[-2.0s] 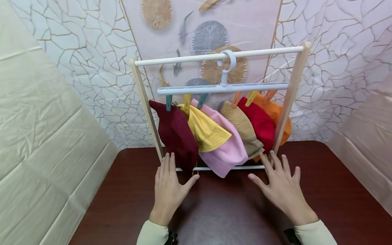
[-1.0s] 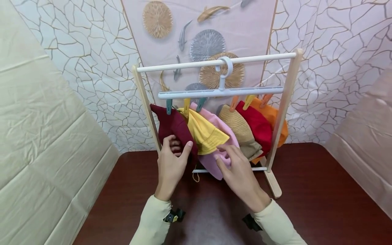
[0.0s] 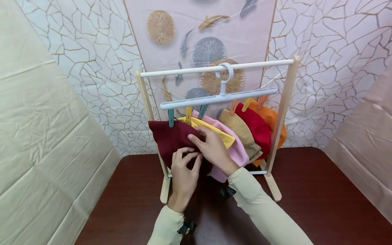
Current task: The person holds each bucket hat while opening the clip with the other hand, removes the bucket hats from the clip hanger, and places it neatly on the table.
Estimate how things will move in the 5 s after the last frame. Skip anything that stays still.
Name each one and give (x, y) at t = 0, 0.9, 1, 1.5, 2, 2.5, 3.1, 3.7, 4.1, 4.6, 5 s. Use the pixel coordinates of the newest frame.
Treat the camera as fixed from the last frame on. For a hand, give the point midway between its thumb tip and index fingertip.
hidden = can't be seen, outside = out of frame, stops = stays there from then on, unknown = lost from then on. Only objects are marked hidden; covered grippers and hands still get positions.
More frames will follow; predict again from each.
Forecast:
maroon bucket hat: (175, 142) (191, 163) (190, 165) (192, 170) (196, 178) (209, 183) (223, 186) (245, 199) (254, 202) (251, 199) (251, 200)
left hand: (205, 154) (184, 127) (185, 127) (186, 128) (185, 125) (176, 137) (208, 189) (220, 215) (227, 214) (221, 195) (221, 197)
right hand: (194, 134) (204, 147) (201, 148) (189, 143) (192, 153) (211, 158) (240, 154) (266, 171) (276, 175) (282, 181) (283, 179)

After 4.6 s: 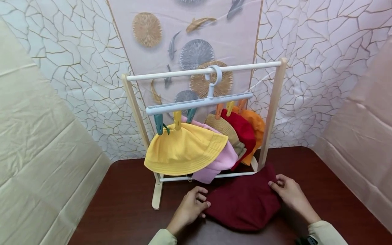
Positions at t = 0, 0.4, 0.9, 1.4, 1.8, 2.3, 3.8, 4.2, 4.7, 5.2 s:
maroon bucket hat: (243, 201) (242, 200) (239, 200) (239, 199) (237, 199) (237, 208) stops
left hand: (213, 198) (213, 200) (238, 222) (240, 225) (235, 218) (219, 188) (181, 100) (138, 123) (150, 139) (149, 145)
right hand: (273, 181) (274, 179) (258, 195) (256, 201) (254, 202) (258, 194) (266, 147) (265, 146) (266, 148) (268, 150)

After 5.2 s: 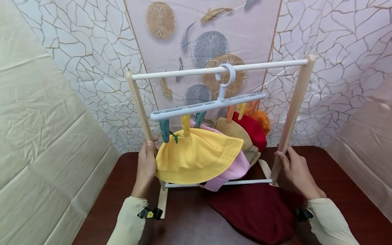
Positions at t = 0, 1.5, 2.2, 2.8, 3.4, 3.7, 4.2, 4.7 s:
pale blue clip hanger: (220, 103) (229, 117) (236, 112) (232, 112) (221, 107) (213, 107) (217, 107) (218, 104)
left hand: (159, 140) (221, 155) (250, 145) (214, 105) (201, 107) (194, 109) (188, 115) (178, 116)
right hand: (281, 149) (239, 149) (292, 134) (315, 121) (280, 139) (274, 142) (271, 118) (259, 100)

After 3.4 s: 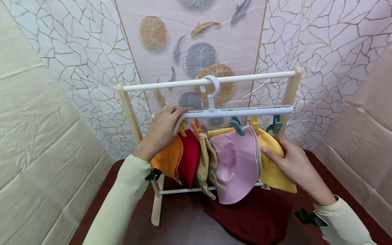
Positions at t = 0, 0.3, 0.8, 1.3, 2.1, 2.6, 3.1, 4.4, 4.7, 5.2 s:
orange bucket hat: (168, 158) (168, 158) (168, 158) (168, 158) (168, 158) (182, 170) (182, 174) (200, 192) (192, 198) (165, 214)
pale blue clip hanger: (213, 113) (205, 113) (209, 113) (209, 110) (218, 107) (222, 108) (222, 109) (219, 110) stops
left hand: (193, 113) (186, 114) (181, 121) (171, 122) (177, 137) (183, 142) (184, 141) (182, 197) (174, 206) (153, 203)
right hand: (268, 143) (263, 146) (257, 122) (246, 106) (248, 103) (199, 154) (187, 159) (220, 164) (217, 176) (202, 207)

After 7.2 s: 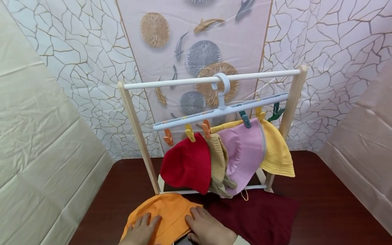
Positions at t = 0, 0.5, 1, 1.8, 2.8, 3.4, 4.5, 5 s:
orange bucket hat: (164, 218) (163, 218) (157, 223) stops
red bucket hat: (188, 164) (188, 164) (188, 164) (188, 164) (188, 164) (188, 164) (263, 179) (263, 186)
pale blue clip hanger: (222, 111) (222, 111) (222, 111) (220, 111) (217, 119) (218, 123) (213, 116) (213, 116)
left hand: (167, 229) (167, 230) (167, 230) (189, 126) (177, 142) (229, 181) (203, 156) (249, 146)
right hand: (193, 229) (211, 208) (258, 137) (255, 111) (234, 124) (232, 139) (266, 151) (255, 160)

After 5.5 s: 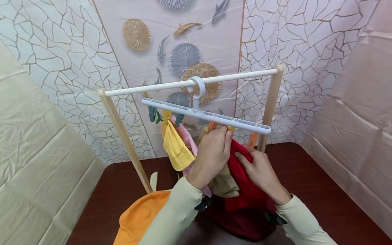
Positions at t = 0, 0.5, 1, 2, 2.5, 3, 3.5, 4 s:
red bucket hat: (246, 180) (247, 180) (249, 188) (267, 194) (277, 201) (273, 204) (258, 219) (228, 222)
left hand: (233, 136) (237, 129) (238, 129) (247, 164) (252, 187) (243, 227) (223, 234) (197, 221)
right hand: (239, 150) (240, 150) (244, 157) (278, 173) (294, 180) (293, 180) (277, 191) (254, 197)

